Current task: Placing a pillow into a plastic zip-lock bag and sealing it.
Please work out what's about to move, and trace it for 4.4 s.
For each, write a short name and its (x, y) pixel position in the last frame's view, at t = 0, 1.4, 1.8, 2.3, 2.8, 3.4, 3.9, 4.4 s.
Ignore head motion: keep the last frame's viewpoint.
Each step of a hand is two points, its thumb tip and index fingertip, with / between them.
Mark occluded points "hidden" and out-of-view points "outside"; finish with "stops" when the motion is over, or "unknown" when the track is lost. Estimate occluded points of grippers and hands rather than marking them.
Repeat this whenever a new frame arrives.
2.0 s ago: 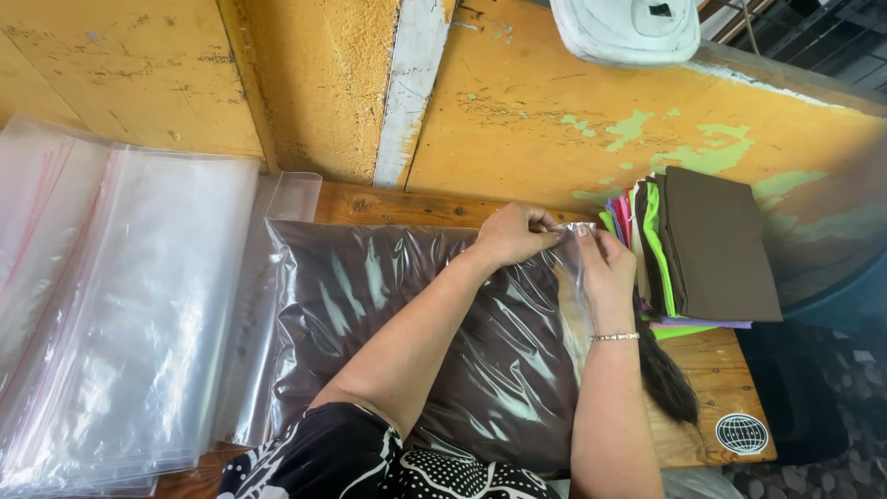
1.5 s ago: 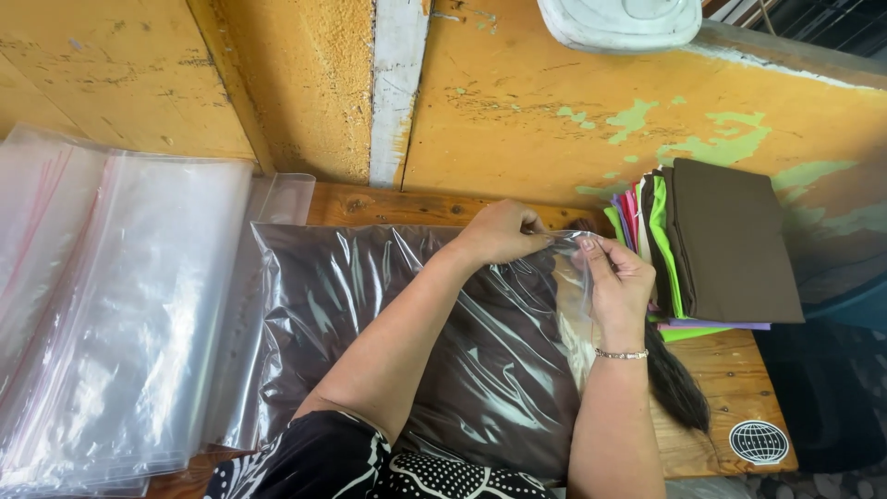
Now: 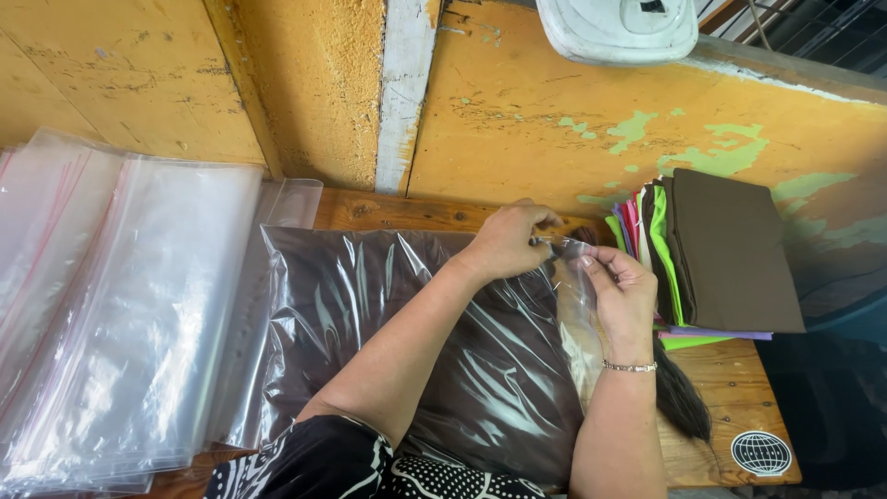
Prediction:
left hand: (546, 248)/(559, 227) (568, 247)/(569, 244) (570, 251)/(573, 245) (567, 248)/(570, 242) (568, 249)/(570, 244) (563, 256)/(570, 243) (563, 260)/(572, 244) (561, 250)/(567, 240)
right hand: (583, 258)/(581, 251) (563, 258)/(581, 249) (572, 253)/(575, 252) (573, 255)/(576, 254) (569, 259)/(577, 254) (574, 256)/(579, 252) (577, 253)/(577, 250) (570, 259)/(571, 255)

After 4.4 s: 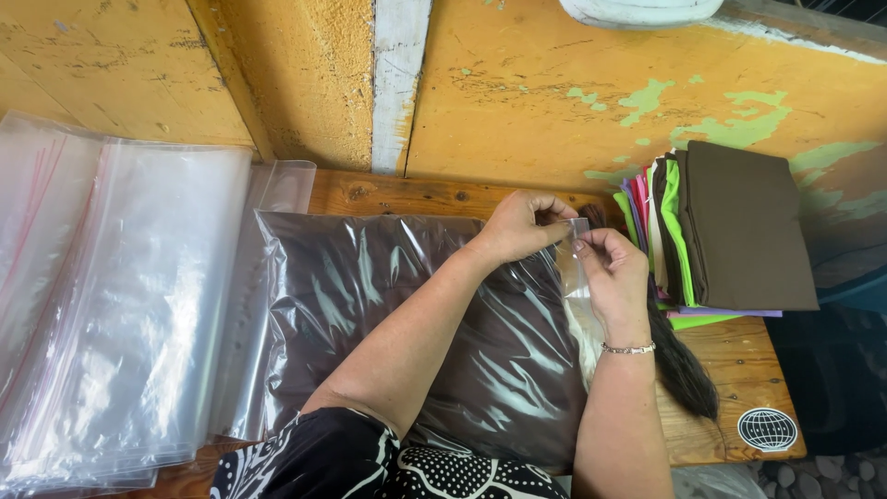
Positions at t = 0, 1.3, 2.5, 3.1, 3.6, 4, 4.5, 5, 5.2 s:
left hand: (568, 231)/(574, 220) (571, 238)/(572, 225) (570, 244)/(573, 236) (565, 233)/(569, 228) (569, 219)/(570, 223) (573, 246)/(572, 236) stops
right hand: (577, 240)/(578, 237) (574, 245)/(577, 242) (570, 252)/(572, 250) (558, 255)/(569, 235) (577, 252)/(577, 248) (571, 255)/(571, 252) (573, 257)/(574, 254) (569, 262)/(569, 258) (572, 254)/(573, 251)

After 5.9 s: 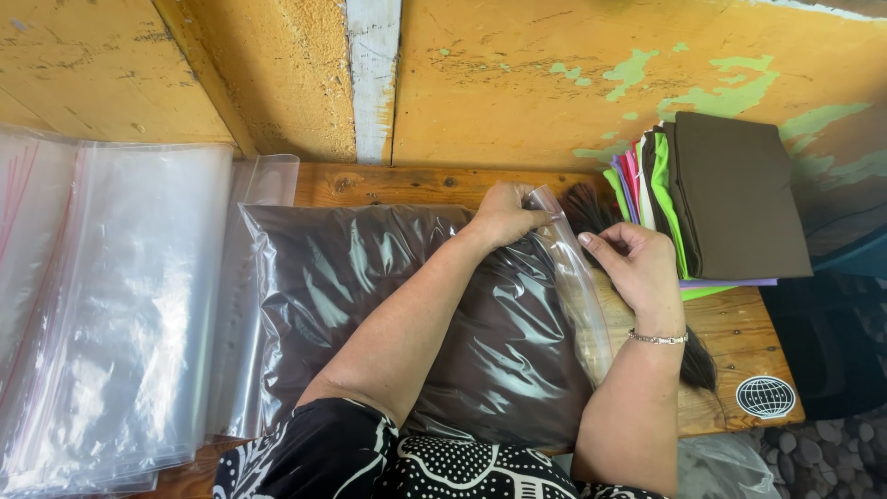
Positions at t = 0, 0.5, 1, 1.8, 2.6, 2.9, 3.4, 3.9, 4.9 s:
left hand: (555, 223)/(550, 216) (551, 219)/(547, 212) (553, 220)/(548, 214) (556, 228)/(552, 220) (555, 221)/(559, 207) (557, 223)/(562, 206) (551, 214)/(552, 206) (554, 208)/(554, 207) (562, 241)/(562, 229)
right hand: (583, 237)/(593, 245) (578, 296)/(592, 293) (594, 299)/(597, 303) (557, 293)/(572, 268) (571, 256)/(573, 247) (564, 253)/(577, 232) (564, 234)/(563, 227) (561, 219)/(560, 216) (570, 250)/(568, 247)

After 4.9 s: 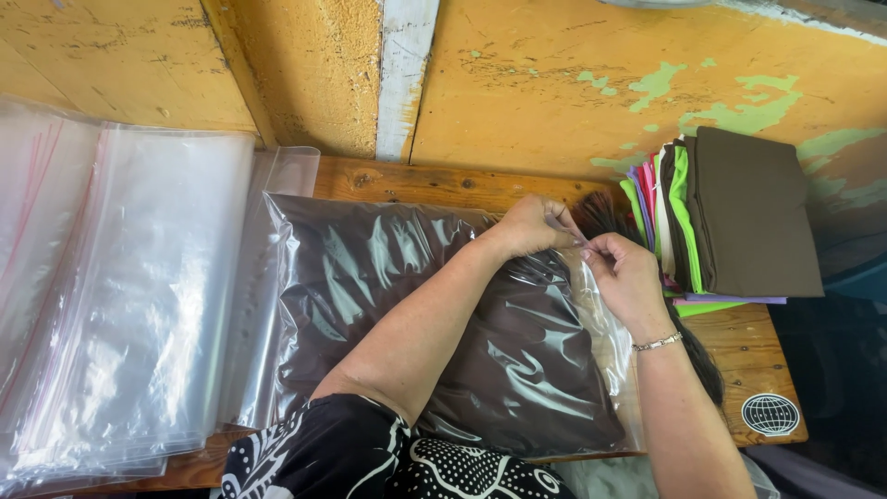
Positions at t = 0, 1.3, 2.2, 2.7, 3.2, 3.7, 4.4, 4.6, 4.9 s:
brown pillow in clear zip-lock bag: (445, 317) (444, 315) (442, 316) (434, 312) (425, 321) (362, 279) (351, 311) (359, 298) (360, 291)
left hand: (579, 246)/(579, 234) (578, 252)/(588, 224) (576, 241)/(583, 225) (572, 228)/(574, 174) (481, 255)/(474, 226) (502, 177)/(500, 132) (457, 274)/(436, 221) (452, 282)/(447, 234) (445, 277)/(447, 235)
right hand: (586, 255)/(584, 252) (581, 263)/(579, 263) (585, 273)/(584, 281) (603, 363)/(598, 368) (594, 355)/(595, 353) (544, 363)/(540, 357) (460, 348)/(492, 291) (416, 339)/(450, 278) (414, 339)/(449, 277)

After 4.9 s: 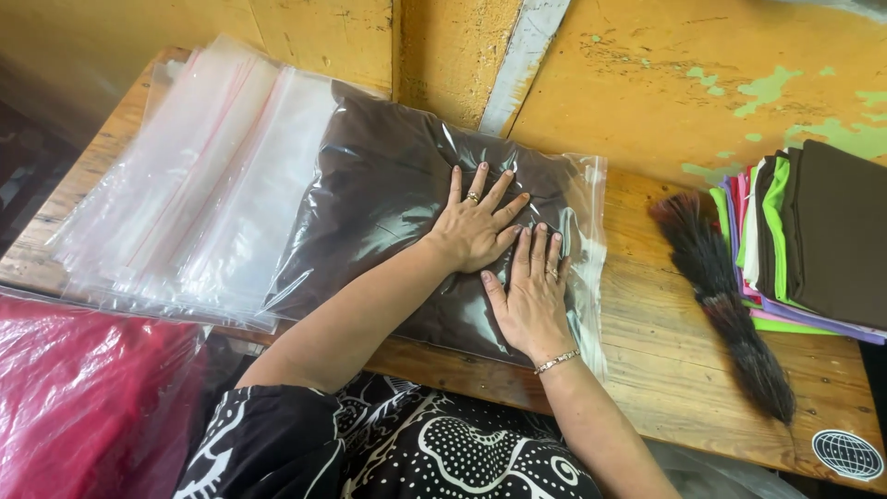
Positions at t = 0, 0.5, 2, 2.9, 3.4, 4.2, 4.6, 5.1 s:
left hand: (520, 230)/(527, 196) (519, 238)/(528, 200) (506, 187)/(525, 161) (505, 188)/(522, 159) (502, 179)/(513, 146) (552, 187)/(565, 193) (563, 277)/(567, 216) (564, 281)/(568, 215)
right hand: (483, 275)/(524, 231) (483, 282)/(526, 238) (492, 215)/(518, 176) (470, 245)/(495, 195) (442, 285)/(481, 231) (444, 286)/(481, 232) (609, 247)/(613, 248) (579, 237)/(594, 243)

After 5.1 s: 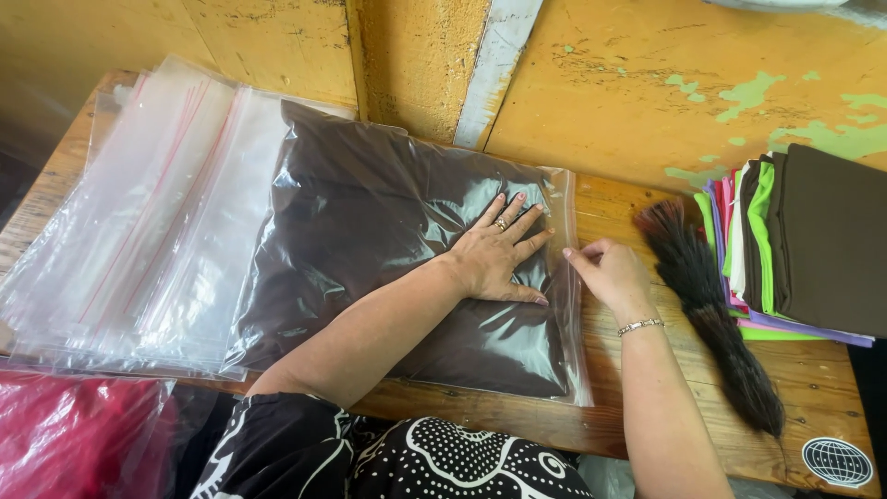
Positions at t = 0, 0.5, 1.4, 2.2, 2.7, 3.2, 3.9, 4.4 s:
left hand: (548, 304)/(551, 232) (549, 301)/(550, 231) (550, 299)/(550, 232) (552, 296)/(547, 231) (558, 285)/(546, 229) (571, 243)/(566, 237) (563, 245)/(561, 234) (558, 244)/(564, 231)

